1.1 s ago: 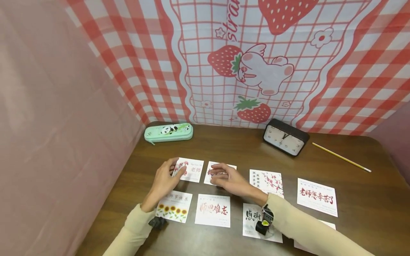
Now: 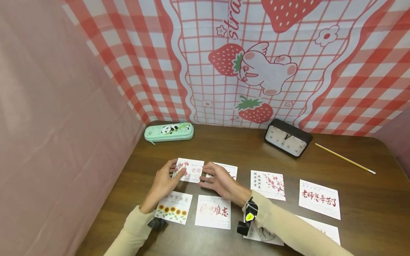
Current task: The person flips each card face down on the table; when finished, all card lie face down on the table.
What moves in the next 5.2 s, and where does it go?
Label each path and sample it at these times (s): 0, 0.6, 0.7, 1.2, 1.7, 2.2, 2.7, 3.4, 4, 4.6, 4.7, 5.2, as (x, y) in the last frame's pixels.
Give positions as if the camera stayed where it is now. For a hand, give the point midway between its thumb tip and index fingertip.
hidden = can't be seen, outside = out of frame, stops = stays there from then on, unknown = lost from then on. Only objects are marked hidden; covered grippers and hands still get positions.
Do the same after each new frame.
greeting card with pink flowers: (188, 170) (188, 165) (188, 165) (188, 159) (188, 159) (185, 162) (185, 165) stops
left hand: (182, 164) (189, 166) (189, 166) (188, 163) (178, 160) (172, 163) (175, 167) (177, 166) (199, 165) (215, 170) stops
right hand: (204, 167) (198, 163) (197, 164) (192, 163) (194, 161) (198, 163) (198, 164) (198, 164) (218, 164) (239, 173) (240, 174) (241, 175)

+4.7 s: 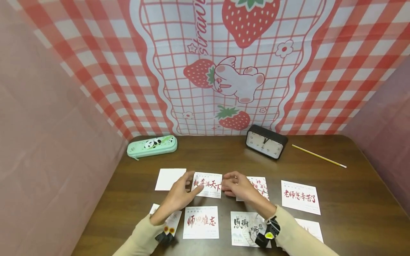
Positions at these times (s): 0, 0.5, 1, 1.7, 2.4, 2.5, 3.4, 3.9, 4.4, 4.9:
card with red calligraphy 桃李满天下: (207, 185) (207, 185) (208, 185) (208, 184) (208, 184) (207, 184) (209, 181) stops
left hand: (199, 179) (200, 179) (202, 180) (203, 180) (205, 180) (205, 180) (210, 183) (208, 176) (201, 175) (196, 178)
right hand: (223, 180) (224, 181) (224, 182) (225, 179) (225, 178) (225, 178) (216, 178) (212, 178) (218, 175) (223, 174)

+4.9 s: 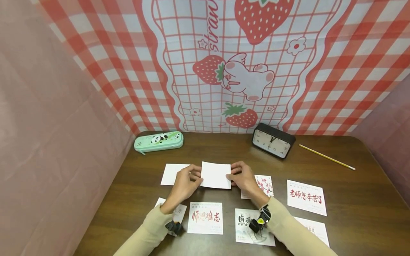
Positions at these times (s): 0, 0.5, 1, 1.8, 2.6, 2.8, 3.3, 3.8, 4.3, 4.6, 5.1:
left hand: (201, 175) (202, 177) (201, 177) (211, 173) (233, 178) (239, 181) (245, 183) (247, 183) (248, 184) (249, 185) (252, 184)
right hand: (228, 172) (227, 173) (225, 172) (239, 168) (267, 173) (270, 176) (272, 180) (271, 182) (272, 181) (274, 179) (270, 176)

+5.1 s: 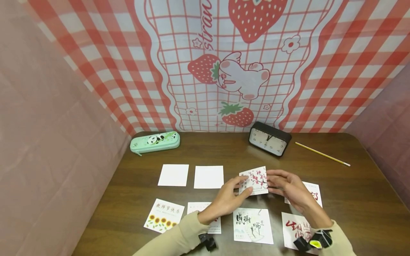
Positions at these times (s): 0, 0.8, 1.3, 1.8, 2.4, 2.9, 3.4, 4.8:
left hand: (249, 183) (249, 179) (240, 173) (235, 174) (236, 172) (236, 170) (260, 178) (294, 185)
right hand: (267, 174) (255, 179) (255, 176) (261, 173) (261, 172) (263, 170) (286, 173) (322, 191)

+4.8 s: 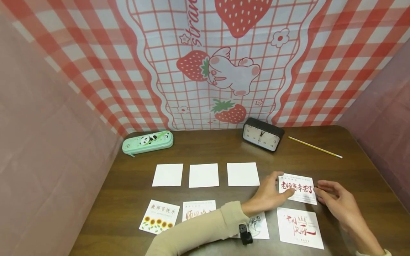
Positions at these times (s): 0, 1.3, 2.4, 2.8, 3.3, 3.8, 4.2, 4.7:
card with red calligraphy 老师您辛苦了: (297, 188) (296, 183) (291, 177) (288, 173) (285, 173) stops
left hand: (288, 181) (292, 180) (279, 173) (272, 170) (270, 171) (271, 171) (261, 166) (223, 170)
right hand: (315, 185) (316, 176) (297, 173) (296, 168) (294, 168) (295, 166) (287, 165) (250, 173)

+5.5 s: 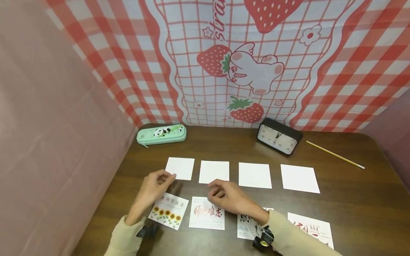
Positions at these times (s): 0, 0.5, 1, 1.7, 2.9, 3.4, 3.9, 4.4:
greeting card with sunflowers: (168, 210) (168, 210) (168, 209) (169, 207) (172, 202) (171, 200) (168, 197) (168, 197)
left hand: (175, 177) (165, 186) (164, 189) (165, 191) (176, 192) (170, 189) (157, 184) (159, 189)
right hand: (208, 192) (190, 206) (189, 202) (189, 197) (176, 197) (177, 194) (183, 195) (186, 191)

